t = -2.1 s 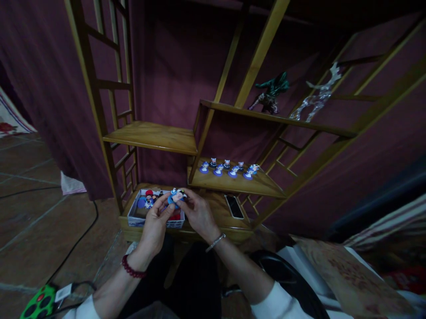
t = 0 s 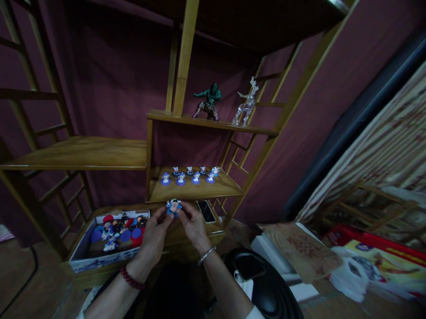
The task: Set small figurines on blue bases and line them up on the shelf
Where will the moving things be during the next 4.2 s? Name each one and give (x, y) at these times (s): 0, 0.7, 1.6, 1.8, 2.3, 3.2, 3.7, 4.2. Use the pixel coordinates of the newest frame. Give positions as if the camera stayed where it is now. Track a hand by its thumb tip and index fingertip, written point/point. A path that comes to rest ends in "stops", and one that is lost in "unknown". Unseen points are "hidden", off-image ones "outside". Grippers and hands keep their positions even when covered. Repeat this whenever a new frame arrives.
white figurine on light blue base: (174, 207) (189, 208) (200, 202) (204, 202) (214, 199) (222, 195) (225, 192) (227, 185)
left hand: (176, 213)/(172, 205) (187, 210)/(187, 204) (200, 207)/(197, 201) (204, 206)/(202, 201) (216, 206)/(213, 198) (222, 201)/(221, 194) (220, 197)/(222, 191) (219, 191)/(224, 186)
right hand: (176, 209)/(174, 203) (188, 215)/(189, 203) (200, 210)/(199, 199) (204, 210)/(203, 199) (216, 206)/(213, 198) (220, 202)/(219, 193) (224, 198)/(223, 192) (225, 190)/(225, 186)

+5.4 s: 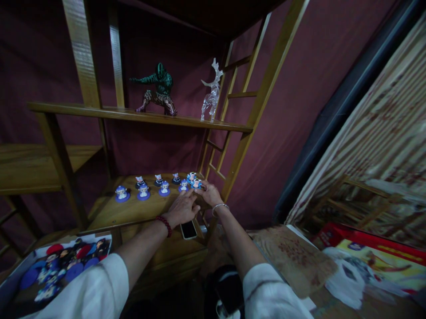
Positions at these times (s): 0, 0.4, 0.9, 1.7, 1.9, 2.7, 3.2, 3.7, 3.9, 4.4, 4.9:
left hand: (200, 208)/(200, 201) (199, 207)/(199, 200) (186, 203)/(190, 203) (190, 197)/(190, 191) (190, 197)/(189, 193) (187, 198)/(186, 194) stops

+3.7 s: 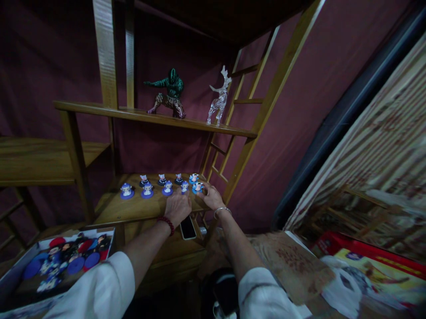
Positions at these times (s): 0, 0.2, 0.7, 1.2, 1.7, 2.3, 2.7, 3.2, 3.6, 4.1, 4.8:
left hand: (189, 199)/(188, 195) (188, 199)/(189, 195) (188, 199)/(189, 195) (188, 199)/(189, 195) (188, 199)/(188, 194) (187, 200)/(188, 194) (179, 216)/(187, 213) (142, 242)/(155, 236) (97, 266)/(110, 262) unknown
right hand: (198, 193)/(199, 185) (197, 193)/(198, 184) (197, 193)/(199, 185) (198, 193)/(199, 184) (197, 193)/(199, 184) (204, 192)/(205, 181) (207, 203)/(205, 195) (154, 234)/(149, 228) (108, 263)/(99, 257) (78, 268)/(71, 268) (72, 261)/(74, 244)

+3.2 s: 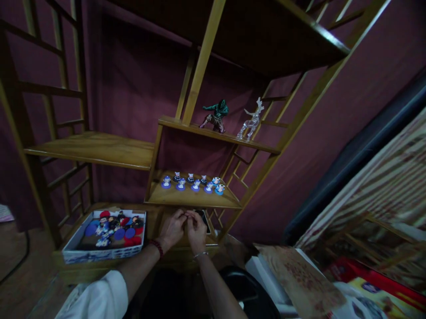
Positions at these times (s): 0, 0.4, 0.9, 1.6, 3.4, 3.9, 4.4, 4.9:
left hand: (181, 223)/(189, 221) (145, 235)/(152, 234) unknown
right hand: (191, 218)/(187, 213) (154, 233)/(147, 228) (129, 235)/(123, 234) (121, 230)/(122, 217) (120, 241)/(117, 233) stops

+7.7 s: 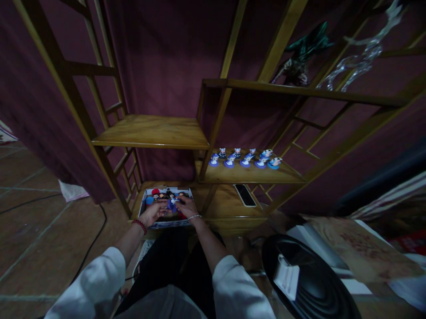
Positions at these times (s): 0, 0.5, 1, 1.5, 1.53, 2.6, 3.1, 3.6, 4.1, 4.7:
small white and purple figurine: (173, 201) (175, 198) (176, 196) (180, 198) stops
round purple-blue base: (170, 206) (172, 207) (174, 205) (177, 204) (177, 204) (171, 202) (172, 199) (174, 199) stops
left hand: (169, 205)/(169, 202) (168, 199)/(168, 198) (169, 197)/(169, 197) (173, 199)/(172, 198) (173, 199)/(172, 199) (170, 196)/(170, 198) (173, 196)/(169, 199) stops
right hand: (176, 203)/(174, 198) (176, 198)/(175, 193) (177, 197)/(176, 193) (181, 199)/(179, 196) stops

